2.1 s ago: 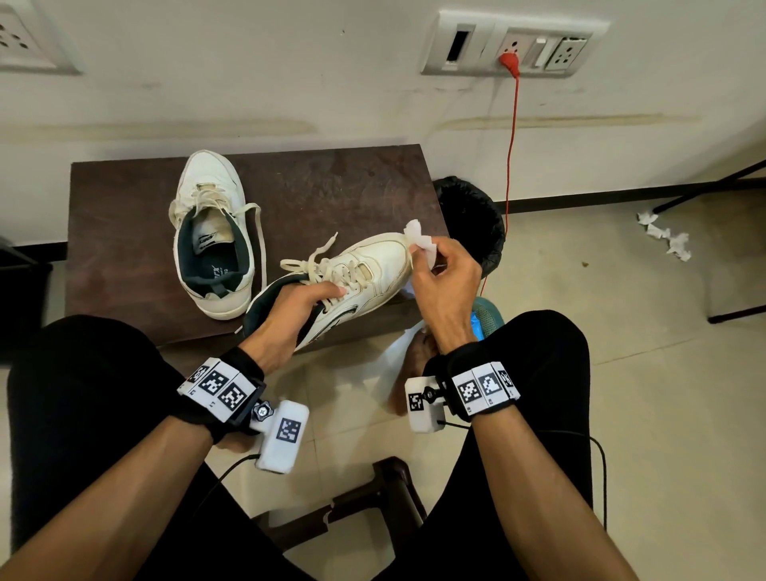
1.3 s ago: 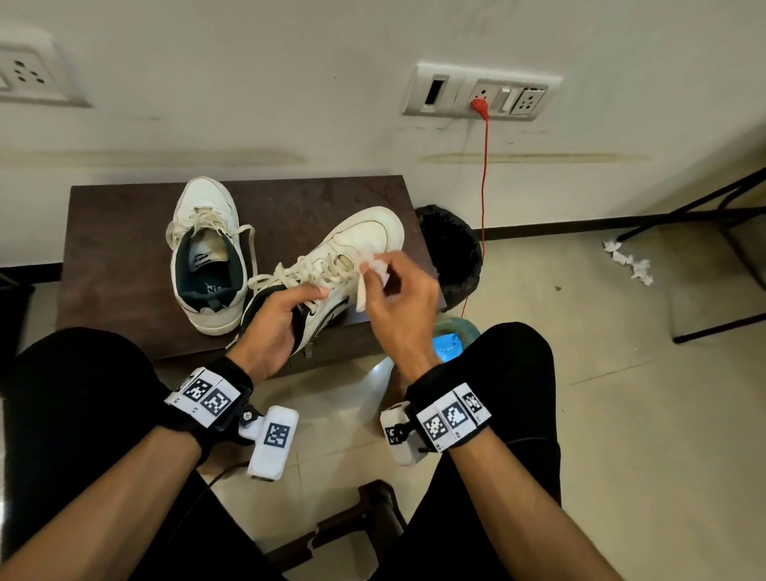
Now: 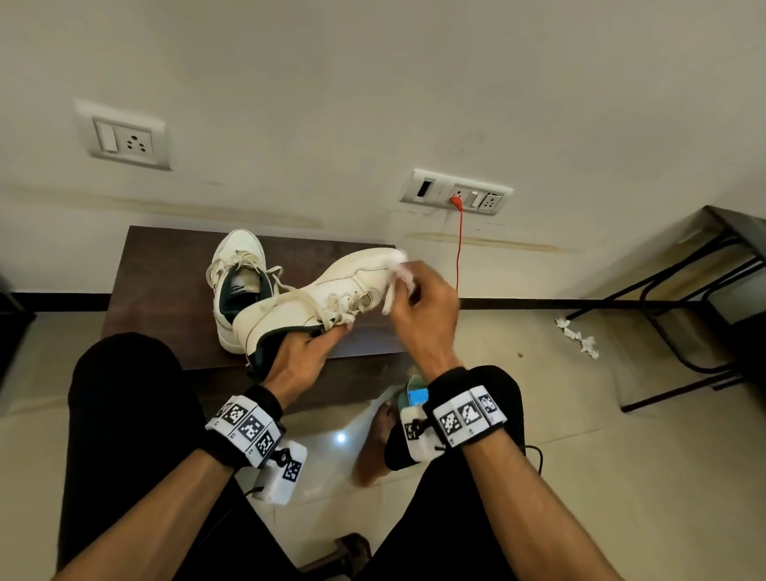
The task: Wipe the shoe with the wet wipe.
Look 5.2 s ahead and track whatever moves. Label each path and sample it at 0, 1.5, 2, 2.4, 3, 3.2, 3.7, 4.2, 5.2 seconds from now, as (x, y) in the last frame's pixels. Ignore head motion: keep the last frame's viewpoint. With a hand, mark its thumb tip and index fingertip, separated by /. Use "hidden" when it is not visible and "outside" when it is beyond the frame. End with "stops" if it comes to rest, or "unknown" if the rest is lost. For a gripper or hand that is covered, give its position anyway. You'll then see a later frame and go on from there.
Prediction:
white sneaker with green lining: (321, 304) (323, 304) (317, 315) (316, 316) (325, 313) (324, 306) (316, 304) (304, 286) (313, 299)
white wet wipe: (397, 281) (401, 267) (365, 283) (345, 300) (359, 342) (379, 317) (335, 354) (360, 404) (329, 306)
left hand: (347, 323)/(346, 303) (354, 326)/(354, 306) (358, 336)/(353, 313) (358, 344)/(350, 316) (347, 354)/(357, 347) (349, 335)/(358, 337) (321, 359)/(319, 350) (322, 305)/(324, 316) (345, 329)/(343, 339)
right hand: (399, 279)/(397, 273) (401, 278)/(398, 272) (373, 295)/(366, 291) (354, 311)/(346, 307) (354, 342)/(345, 338) (369, 312)/(364, 306) (329, 354)/(324, 356) (368, 407)/(377, 405) (322, 308)/(329, 311)

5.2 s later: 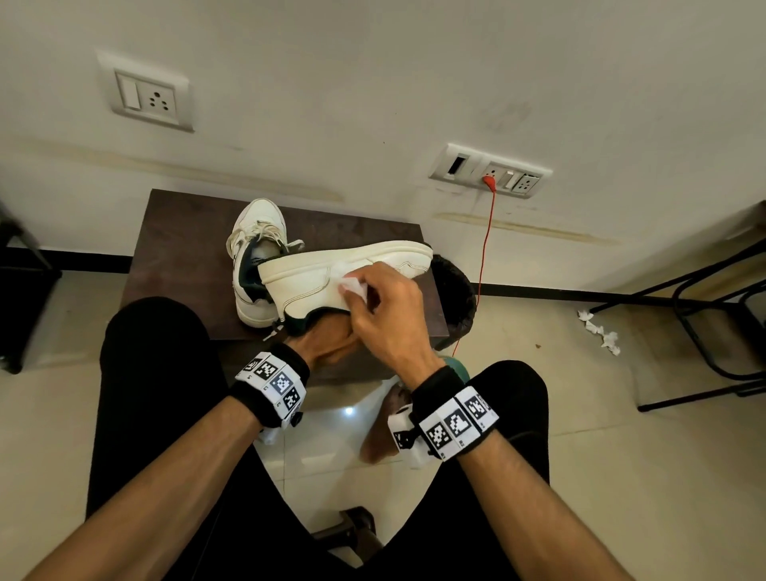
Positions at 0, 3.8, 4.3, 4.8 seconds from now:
white sneaker with green lining: (335, 277) (347, 289) (352, 288) (346, 285)
white wet wipe: (352, 286) (385, 271) (428, 262) (386, 257)
left hand: (366, 311)/(363, 320) (374, 329)/(369, 328) (370, 326)/(369, 334) (373, 317)/(374, 313)
right hand: (345, 288)/(352, 291) (407, 287)/(393, 279) (433, 278)/(430, 274) (406, 275)/(397, 271)

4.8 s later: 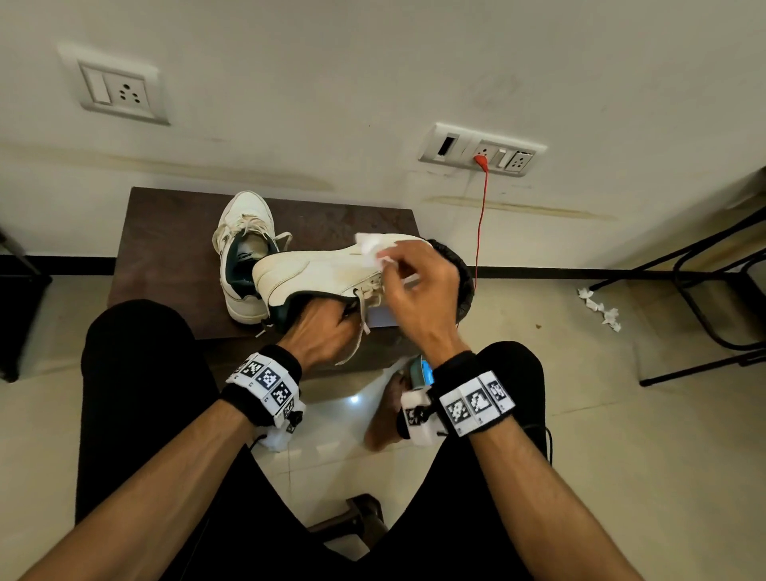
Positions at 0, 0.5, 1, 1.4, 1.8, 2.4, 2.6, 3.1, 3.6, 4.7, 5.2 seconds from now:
white sneaker with green lining: (335, 277) (350, 274) (356, 275) (364, 274) (363, 264) (360, 264) (356, 268) (360, 258) (348, 256) (343, 265) (358, 292)
white wet wipe: (373, 246) (399, 275) (398, 250) (419, 233) (421, 222) (386, 254) (369, 239) (357, 293) (351, 311) (374, 320) (367, 331)
left hand: (364, 309)/(366, 304) (362, 309)/(372, 292) (356, 302)/(369, 283) (347, 293)/(365, 269) (338, 275)/(354, 260) (340, 289)/(358, 267) (333, 289)/(359, 264) (317, 270)/(344, 256) (313, 257)/(341, 253) (314, 266)/(334, 253) (380, 301)/(384, 296)
right hand: (395, 263)/(386, 259) (411, 283)/(399, 276) (412, 271)/(406, 258) (419, 256)/(418, 233) (416, 243)/(424, 213) (388, 272)/(391, 247) (374, 261)/(372, 237) (361, 305)/(352, 286) (353, 319)/(347, 305) (373, 336)/(374, 319) (363, 340)/(361, 326)

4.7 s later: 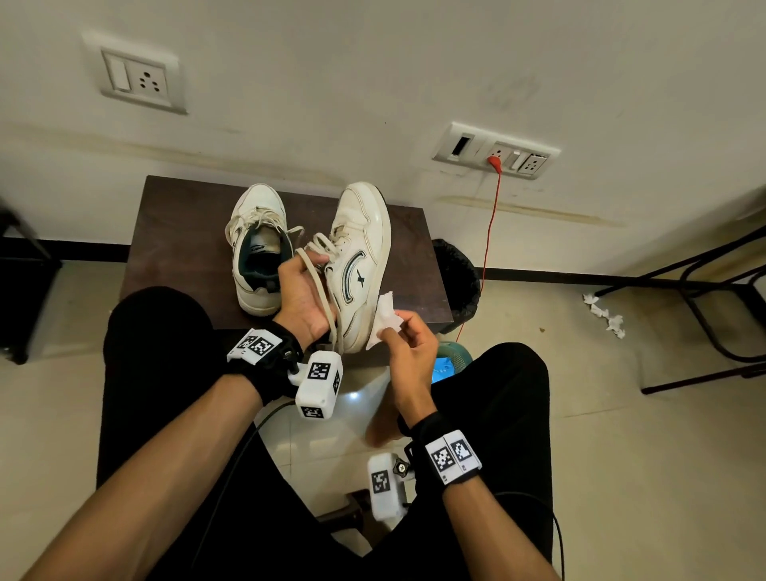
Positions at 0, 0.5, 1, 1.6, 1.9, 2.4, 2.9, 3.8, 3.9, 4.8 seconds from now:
white sneaker with green lining: (357, 261) (368, 288) (368, 297) (380, 287) (375, 282) (371, 277) (367, 271) (373, 262) (371, 259) (362, 258)
white wet wipe: (384, 317) (376, 328) (392, 324) (417, 294) (398, 268) (397, 279) (385, 262) (352, 287) (368, 273) (391, 244)
left hand: (328, 261)/(348, 249) (391, 298)/(394, 293) (334, 352)/(341, 339) (381, 307)/(377, 278) (368, 301)/(380, 282) (363, 302)/(383, 287) (355, 271)/(385, 272) (350, 262)/(374, 266) (347, 260)/(375, 258) (337, 248)/(376, 248)
right hand: (384, 333)/(385, 316) (372, 337)/(370, 323) (386, 336)/(385, 327) (416, 307)/(410, 296) (397, 273)/(399, 288) (397, 287)/(398, 303) (388, 275)/(383, 285) (361, 306)/(352, 304) (373, 287)/(365, 277) (387, 268)/(383, 257)

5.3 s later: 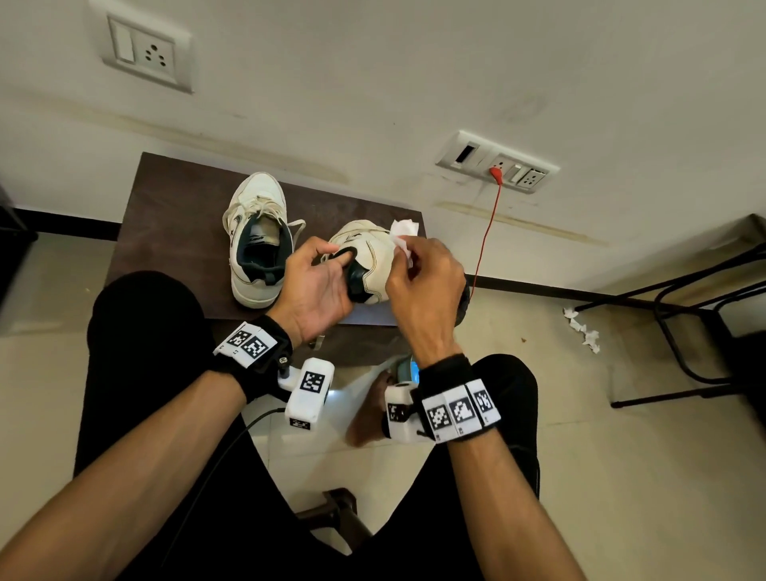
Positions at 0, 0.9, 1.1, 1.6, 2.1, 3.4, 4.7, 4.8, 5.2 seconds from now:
white sneaker with green lining: (365, 258) (361, 235) (365, 235) (355, 235) (364, 260) (338, 228) (343, 288) (348, 293) (344, 273)
white wet wipe: (403, 235) (379, 255) (357, 260) (347, 253) (385, 231) (326, 249) (361, 307) (380, 260) (344, 303)
left hand: (340, 244)/(379, 245) (310, 229)/(358, 226) (315, 232)/(360, 231) (309, 228)/(355, 222) (325, 233)/(353, 228) (305, 218)/(336, 208) (309, 233)/(335, 233) stops
right hand: (403, 252)/(399, 246) (380, 265)/(375, 252) (364, 267)/(356, 256) (355, 275)/(348, 269) (389, 252)/(384, 238) (340, 266)/(330, 243) (360, 316)/(356, 298) (376, 275)/(379, 255) (346, 302)/(341, 289)

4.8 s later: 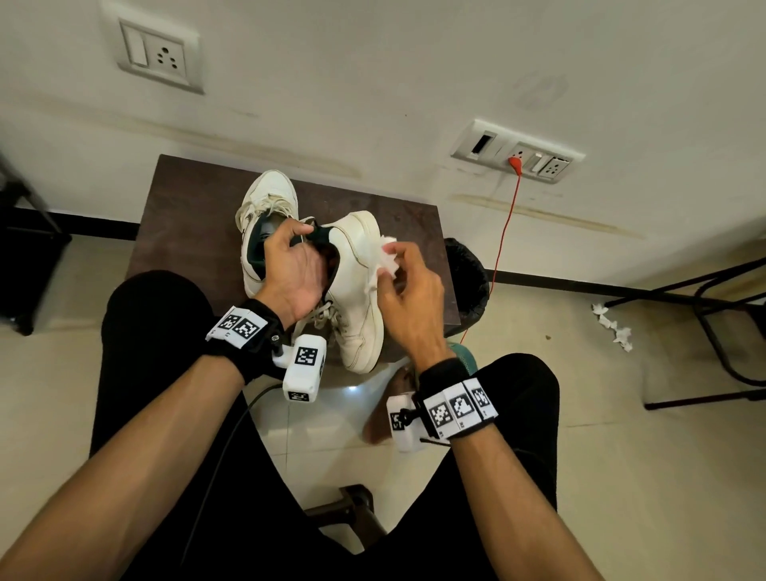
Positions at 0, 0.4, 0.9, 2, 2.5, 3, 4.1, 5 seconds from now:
white sneaker with green lining: (356, 290) (351, 270) (347, 269) (346, 281) (348, 278) (345, 269) (352, 302) (345, 335)
white wet wipe: (388, 256) (351, 300) (338, 305) (379, 315) (376, 338) (355, 311) (391, 307) (385, 289)
left hand: (313, 228)/(344, 226) (313, 228)/(346, 227) (308, 226)/(338, 223) (313, 227)/(326, 224) (312, 227)/(326, 226) (312, 226)/(329, 226) (358, 276)/(352, 270) (363, 279)/(364, 285)
right hand: (383, 272)/(386, 251) (353, 299)/(348, 287) (344, 313)/(335, 308) (381, 327)/(378, 332) (372, 339)/(366, 341) (355, 310)/(348, 310) (400, 313)/(392, 317) (384, 293)/(382, 290)

